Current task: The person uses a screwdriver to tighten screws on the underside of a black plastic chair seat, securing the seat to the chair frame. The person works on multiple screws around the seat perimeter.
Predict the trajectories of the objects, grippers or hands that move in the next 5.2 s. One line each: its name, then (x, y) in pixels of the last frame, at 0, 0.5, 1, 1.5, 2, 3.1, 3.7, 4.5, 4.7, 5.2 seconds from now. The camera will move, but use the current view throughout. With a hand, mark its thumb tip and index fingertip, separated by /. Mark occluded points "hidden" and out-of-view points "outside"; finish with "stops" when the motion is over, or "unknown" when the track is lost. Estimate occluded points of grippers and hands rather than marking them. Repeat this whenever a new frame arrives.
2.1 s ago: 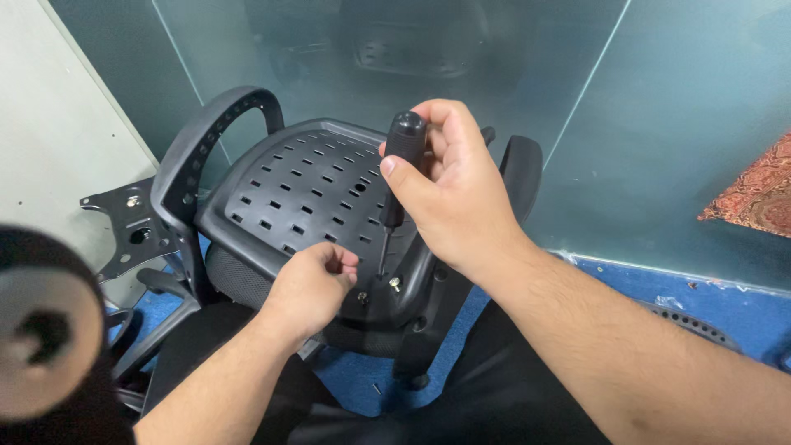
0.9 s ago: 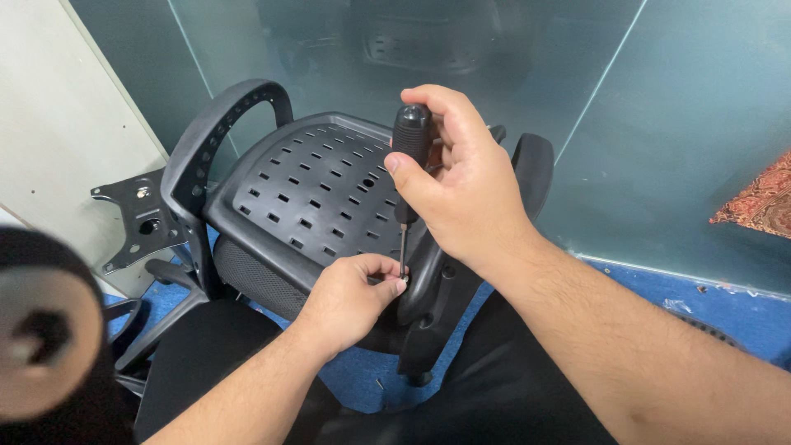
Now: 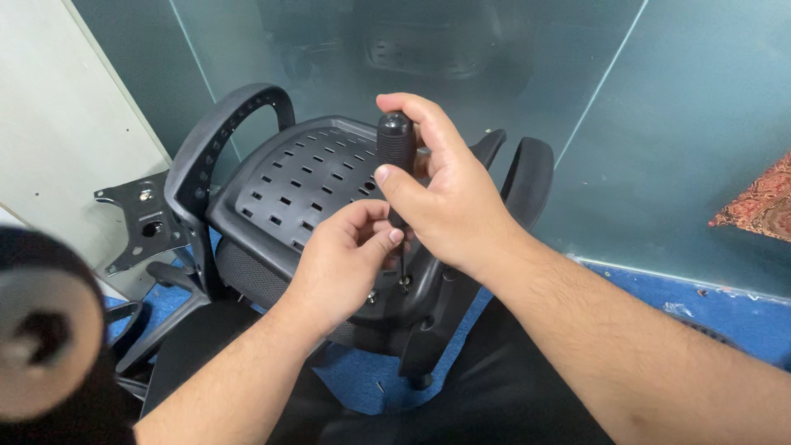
left hand: (397, 233)/(404, 221) (406, 245)/(405, 250) (409, 238)/(406, 222) (406, 215)/(408, 202) (400, 208)/(424, 199) (408, 235)/(400, 232) (403, 224)/(416, 214) (406, 231)/(406, 218) (402, 226)/(413, 221) (403, 226)/(420, 218)
right hand: (384, 179)/(380, 104) (378, 187)/(375, 93) (381, 168)/(361, 113) (403, 149)/(376, 114) (415, 148)/(384, 117) (374, 180)/(360, 126) (372, 176)/(365, 106) (376, 179)/(369, 109) (392, 173)/(369, 108) (379, 182)/(383, 107)

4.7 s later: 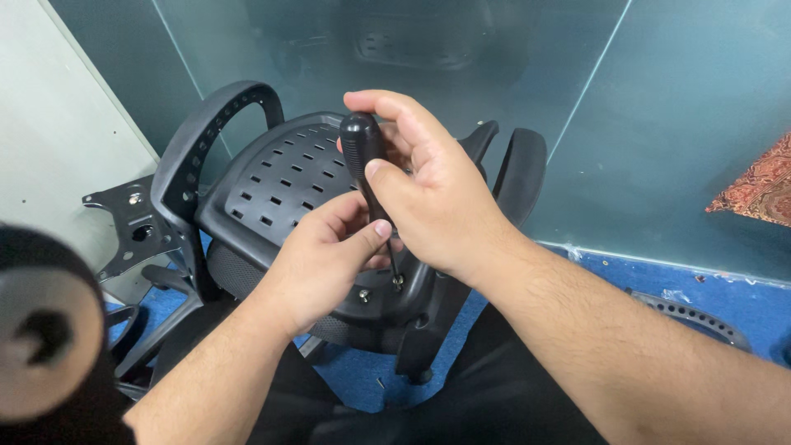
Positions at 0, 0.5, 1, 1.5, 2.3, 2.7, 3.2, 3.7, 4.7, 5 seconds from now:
black-handled screwdriver: (371, 179) (380, 182) (372, 183) (382, 179) (380, 179) (374, 180) (380, 176) (384, 178) (399, 168) (399, 173)
left hand: (389, 223)/(401, 218) (390, 223)/(408, 215) (396, 231)/(399, 212) (391, 224)/(404, 217) (396, 234)/(394, 224) (399, 228)/(397, 224) (395, 230)/(390, 216) (389, 226)/(389, 215) (397, 283)/(395, 271) (395, 281)/(392, 274)
right hand: (375, 169)/(349, 102) (362, 179)/(363, 102) (352, 172)/(355, 107) (367, 165)/(369, 99) (359, 182)/(350, 108) (360, 173)/(343, 110) (352, 173)/(364, 101) (369, 168)/(361, 114) (377, 154)/(381, 99) (379, 158)/(382, 102)

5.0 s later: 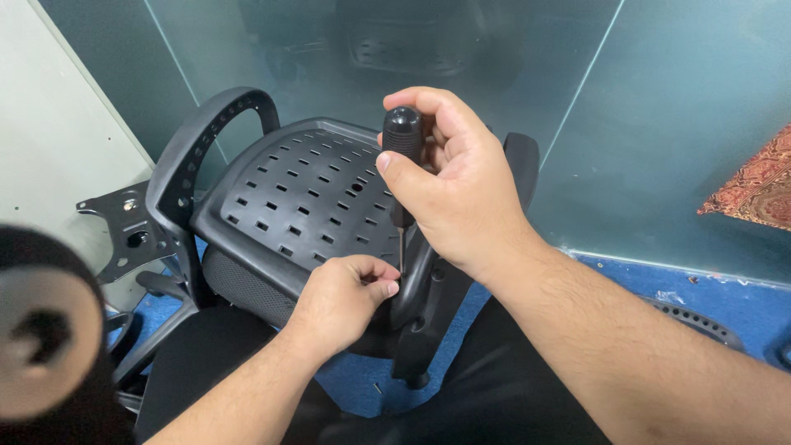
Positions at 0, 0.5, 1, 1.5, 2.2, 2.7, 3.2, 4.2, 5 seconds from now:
black-handled screwdriver: (402, 176) (398, 173) (395, 179) (393, 183) (384, 181) (385, 179) (386, 181) stops
left hand: (396, 284)/(392, 276) (394, 286)/(389, 279) (399, 289)/(394, 274) (401, 288)/(389, 285) (404, 264)/(397, 250) (399, 248)/(392, 251) (402, 246)/(399, 248) (409, 243)/(394, 211) (397, 212)/(405, 206)
right hand: (382, 161)/(385, 105) (381, 159)/(387, 106) (374, 171)/(377, 113) (373, 171)/(373, 117) (363, 180)/(351, 115) (364, 178)/(361, 115) (364, 181)/(364, 126) (357, 172)/(366, 135) (378, 173)/(372, 137)

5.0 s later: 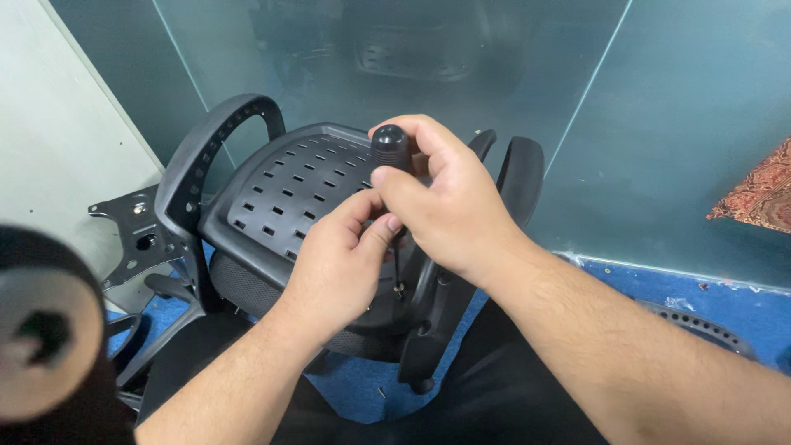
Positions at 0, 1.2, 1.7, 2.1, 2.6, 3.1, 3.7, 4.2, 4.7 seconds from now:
right hand: (380, 178)/(374, 143) (372, 176)/(360, 125) (378, 180)/(360, 129) (397, 182)/(374, 133) (395, 182)/(370, 140) (395, 180)/(372, 130) (385, 181)/(372, 140) (391, 176)/(369, 143) (394, 187)/(372, 145)

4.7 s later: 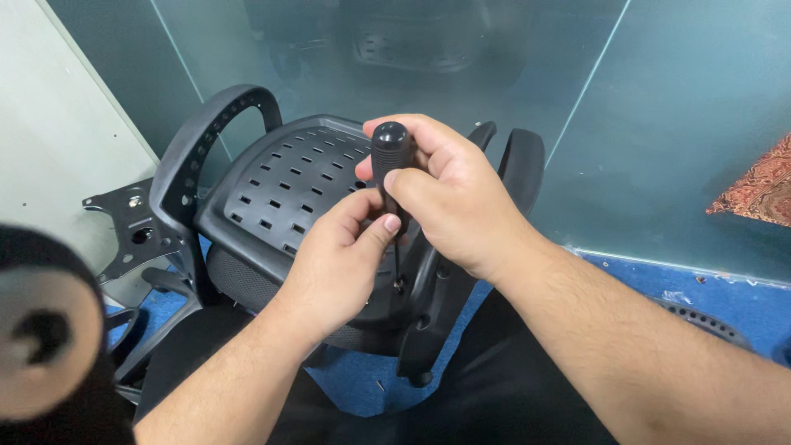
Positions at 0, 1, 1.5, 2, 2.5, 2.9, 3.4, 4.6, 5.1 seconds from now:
left hand: (400, 216)/(410, 211) (400, 228)/(406, 217) (402, 223)/(408, 218) (403, 231)/(402, 221) stops
right hand: (393, 180)/(371, 138) (397, 184)/(372, 142) (403, 178)/(377, 132) (388, 184)/(371, 140) (378, 190)/(372, 152) (371, 195)/(374, 148) (370, 197)/(376, 158) (383, 181)/(370, 132) (389, 175)/(378, 121)

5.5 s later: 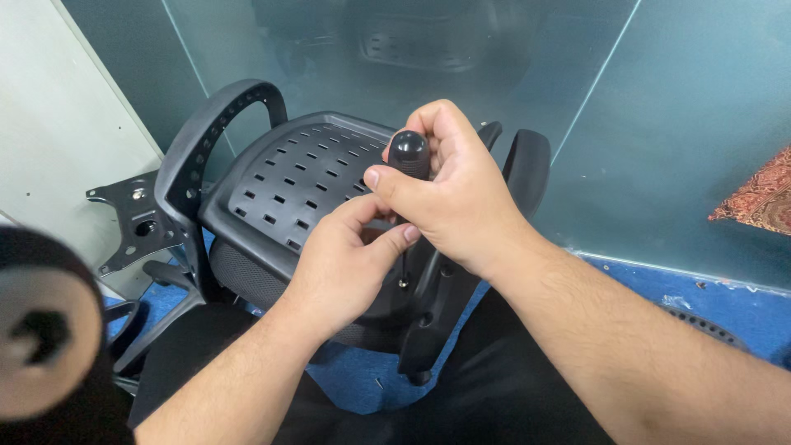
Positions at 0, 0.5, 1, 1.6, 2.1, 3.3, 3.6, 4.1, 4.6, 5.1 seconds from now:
left hand: (412, 233)/(410, 220) (408, 228)/(403, 218) (409, 232)/(405, 214) (409, 228)/(405, 216) (412, 223)/(407, 207) (404, 225)/(410, 213) (411, 230)/(416, 214) (414, 223)/(406, 214) (403, 223)/(402, 208) (409, 227)/(409, 197)
right hand: (375, 174)/(397, 140) (374, 180)/(393, 138) (372, 182)/(384, 152) (383, 183)/(374, 134) (384, 184)/(373, 142) (388, 178)/(375, 140) (390, 178)/(381, 139) (393, 179)/(381, 138) (384, 183)/(378, 143) (372, 184)/(382, 152)

